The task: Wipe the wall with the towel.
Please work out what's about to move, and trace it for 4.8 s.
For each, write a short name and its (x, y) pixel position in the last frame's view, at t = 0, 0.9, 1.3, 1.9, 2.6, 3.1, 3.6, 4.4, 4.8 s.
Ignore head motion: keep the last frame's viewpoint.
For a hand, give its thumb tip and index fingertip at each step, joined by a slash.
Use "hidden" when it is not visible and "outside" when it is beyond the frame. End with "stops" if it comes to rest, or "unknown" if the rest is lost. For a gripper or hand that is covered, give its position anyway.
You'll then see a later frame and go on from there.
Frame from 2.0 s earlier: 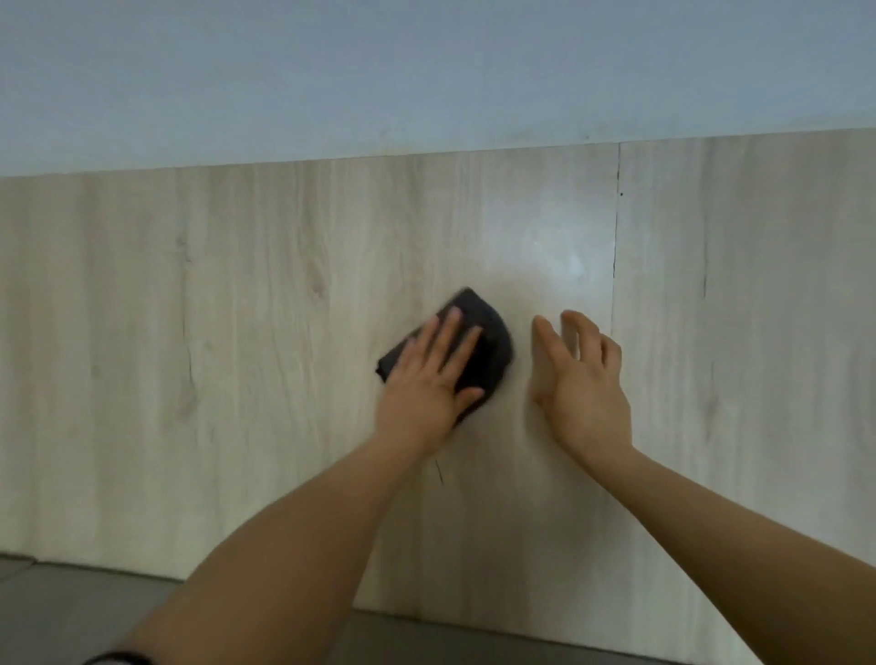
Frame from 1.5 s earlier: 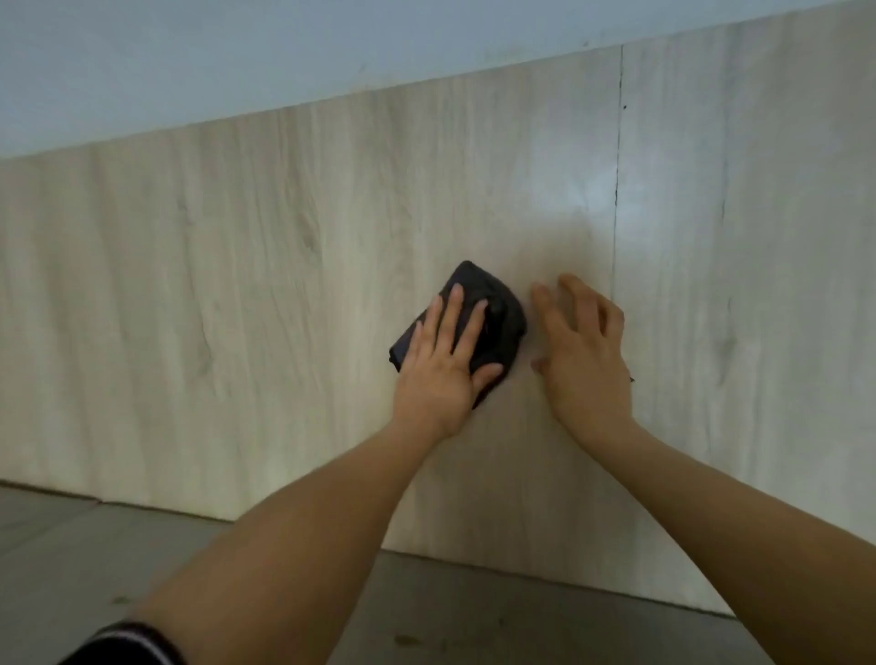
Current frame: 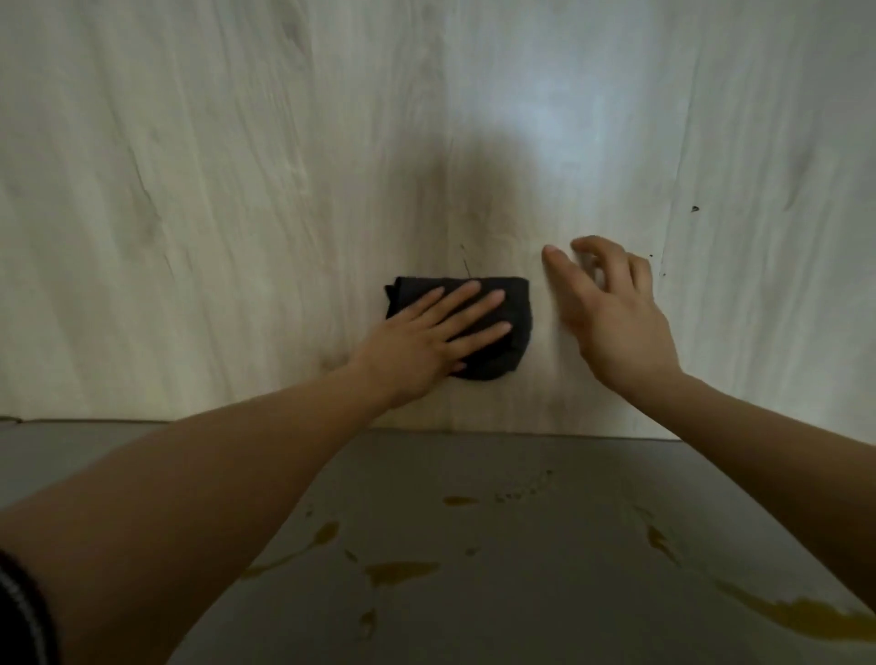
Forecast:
dark gray towel: (461, 326) (471, 390) (478, 395) (418, 227) outside outside outside (298, 46) (311, 137)
left hand: (459, 359)/(496, 318) (438, 406)/(512, 404) (450, 412)/(512, 411) (424, 258)/(457, 209) outside outside outside (336, 74)/outside (355, 155)/(316, 85)
right hand: (581, 314)/(557, 247) (625, 365)/(579, 318) (595, 351)/(548, 302) (504, 241)/(493, 168) (469, 21)/outside (444, 46)/outside (453, 51)/outside (422, 96)/(411, 47) (425, 156)/(409, 109)

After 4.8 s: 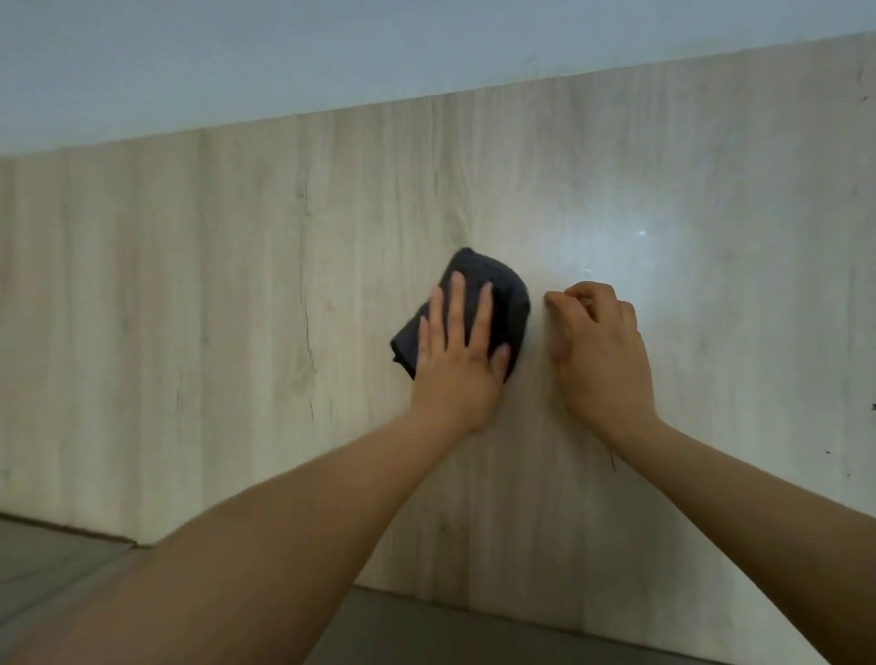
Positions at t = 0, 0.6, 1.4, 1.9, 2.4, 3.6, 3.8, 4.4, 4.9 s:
dark gray towel: (464, 318) (458, 395) (382, 413) (416, 516) (524, 565) (622, 585) (512, 571) (453, 544) (411, 349)
left hand: (502, 335)/(474, 278) (492, 411)/(465, 354) (413, 443)/(401, 385) (378, 540)/(450, 512) (507, 588)/(569, 588) (608, 623)/(674, 620) (476, 581)/(557, 588) (414, 565)/(484, 551) (407, 383)/(448, 337)
right hand: (565, 337)/(552, 297) (587, 382)/(567, 338) (585, 439)/(567, 386) (592, 497)/(571, 434) (582, 550)/(558, 490) (725, 610)/(681, 557) (707, 599)/(663, 545) (572, 536)/(542, 483) (499, 327)/(483, 290)

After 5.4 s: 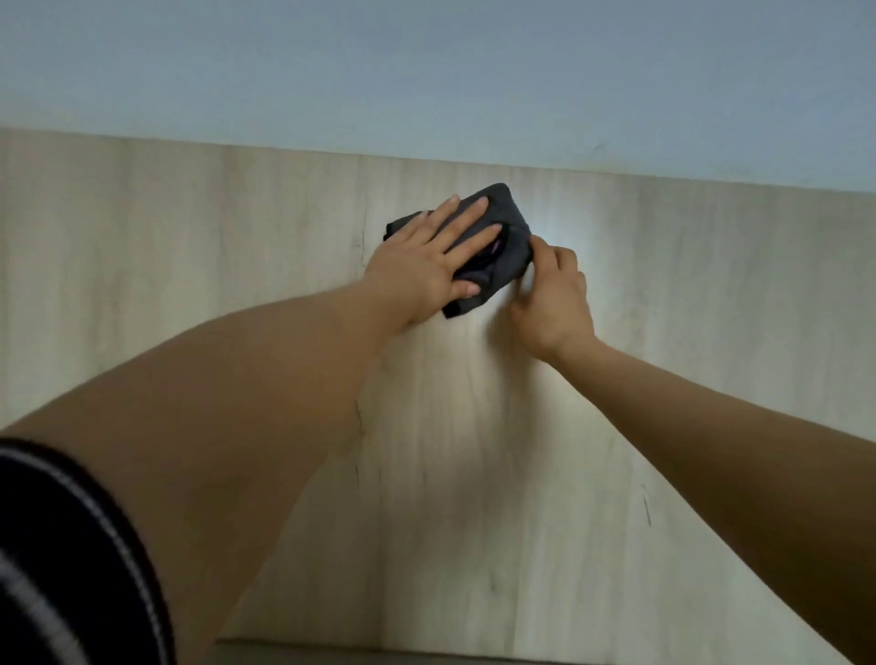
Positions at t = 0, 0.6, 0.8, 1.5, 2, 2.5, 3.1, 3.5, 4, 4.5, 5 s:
dark gray towel: (463, 247) (319, 203) (320, 215) (433, 312) (393, 352) (409, 362) (506, 300) (548, 325) (349, 427) (330, 493) (379, 502)
left hand: (479, 278)/(495, 214) (353, 223)/(322, 160) (362, 221)/(315, 169) (462, 333)/(439, 274) (431, 357)/(376, 313) (373, 377)/(405, 335) (373, 365)/(389, 296) (340, 405)/(365, 338) (256, 478)/(264, 409) (249, 530)/(267, 447) (258, 557)/(287, 476)
right hand: (521, 288)/(528, 229) (481, 307)/(494, 241) (488, 316)/(496, 243) (480, 315)/(504, 247) (489, 325)/(502, 248) (397, 387)/(417, 334) (481, 330)/(486, 258) (540, 354)/(534, 275) (352, 451)/(324, 387) (335, 582)/(307, 498) (389, 553)/(351, 500)

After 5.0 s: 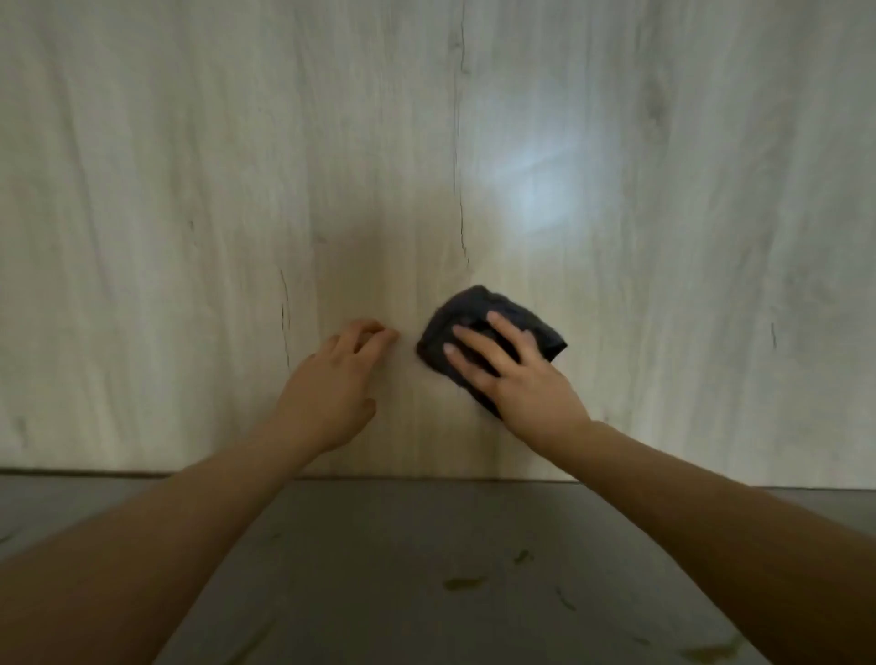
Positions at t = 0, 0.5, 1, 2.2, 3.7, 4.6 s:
dark gray towel: (487, 348) (551, 325) (620, 441) (505, 440) (446, 141) outside
left hand: (379, 398)/(397, 322) (407, 428)/(428, 360) (395, 484)/(422, 459) (380, 492)/(413, 481) (360, 134)/(354, 44) (371, 112)/(376, 15)
right hand: (500, 396)/(459, 346) (553, 369)/(515, 325) (675, 492)/(600, 464) (545, 478)/(482, 458) (441, 175)/(392, 123) (535, 57)/outside

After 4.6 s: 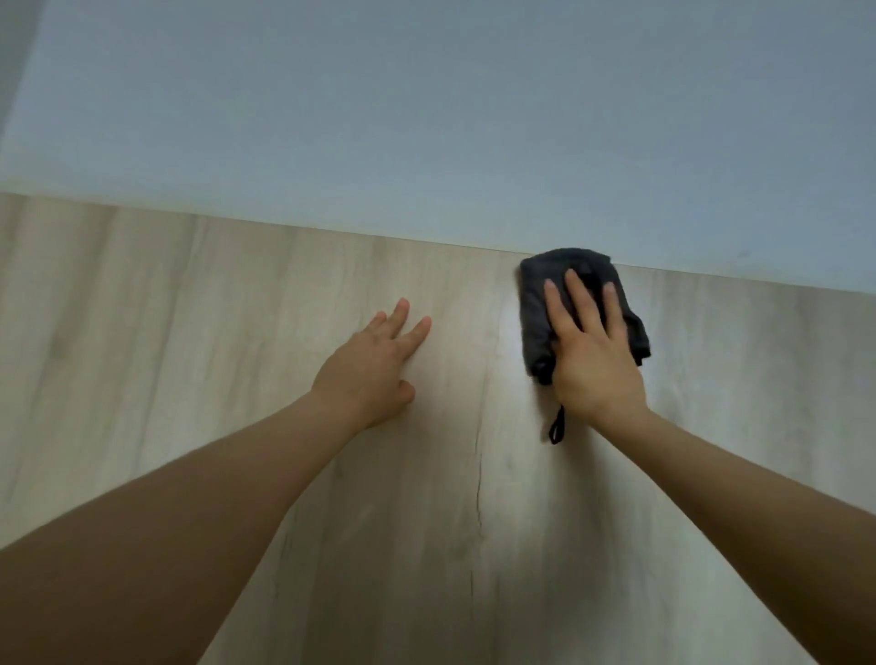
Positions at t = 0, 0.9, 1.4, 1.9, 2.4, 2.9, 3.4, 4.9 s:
dark gray towel: (580, 313) (365, 277) (437, 319) (468, 368) (404, 470) (376, 581) (351, 641) outside
left hand: (410, 374)/(428, 304) (268, 380)/(293, 308) (265, 434)/(287, 358) (284, 500)/(322, 421) (282, 583)/(322, 485) (260, 639)/(306, 536) outside/(280, 598) outside
right hand: (558, 352)/(560, 274) (347, 301)/(330, 250) (423, 355)/(402, 289) (470, 398)/(434, 336) (418, 500)/(385, 460) (397, 645)/(349, 594) outside/(297, 633) outside

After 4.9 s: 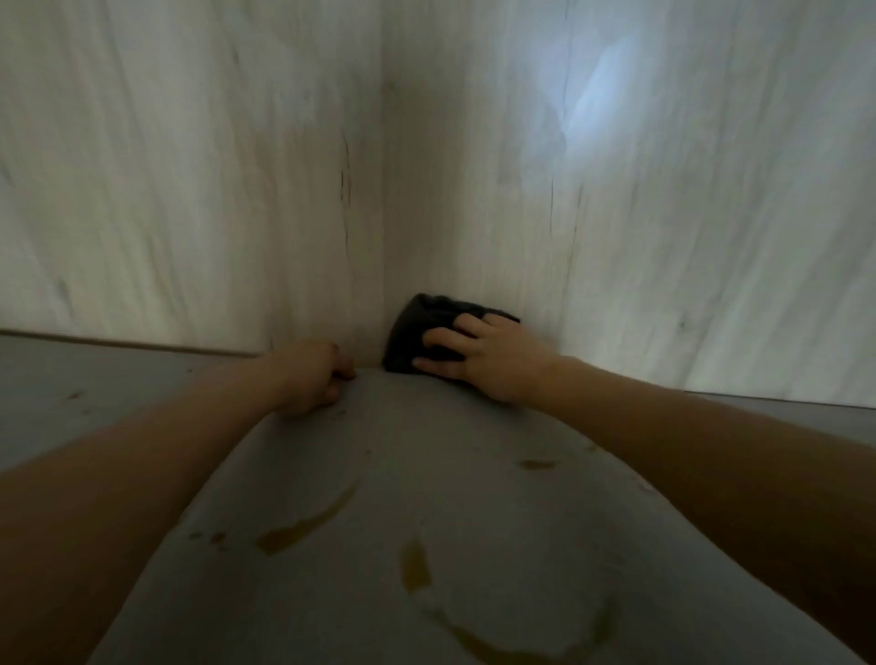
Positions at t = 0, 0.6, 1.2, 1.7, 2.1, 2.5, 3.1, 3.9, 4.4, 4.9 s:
dark gray towel: (449, 337) (355, 311) (351, 160) outside outside (236, 10) (218, 87) (345, 118) (278, 49) (227, 2)
left hand: (342, 379)/(360, 357) (312, 366)/(332, 355) (255, 116)/(255, 54) (247, 23)/outside outside (187, 84)/(169, 9) (171, 51)/(187, 22) outside/(300, 26) outside outside
right hand: (461, 366)/(424, 359) (337, 339)/(294, 328) (367, 222)/(304, 167) (344, 3)/outside outside (248, 68)/outside (227, 79)/outside (363, 21)/(379, 5) outside outside

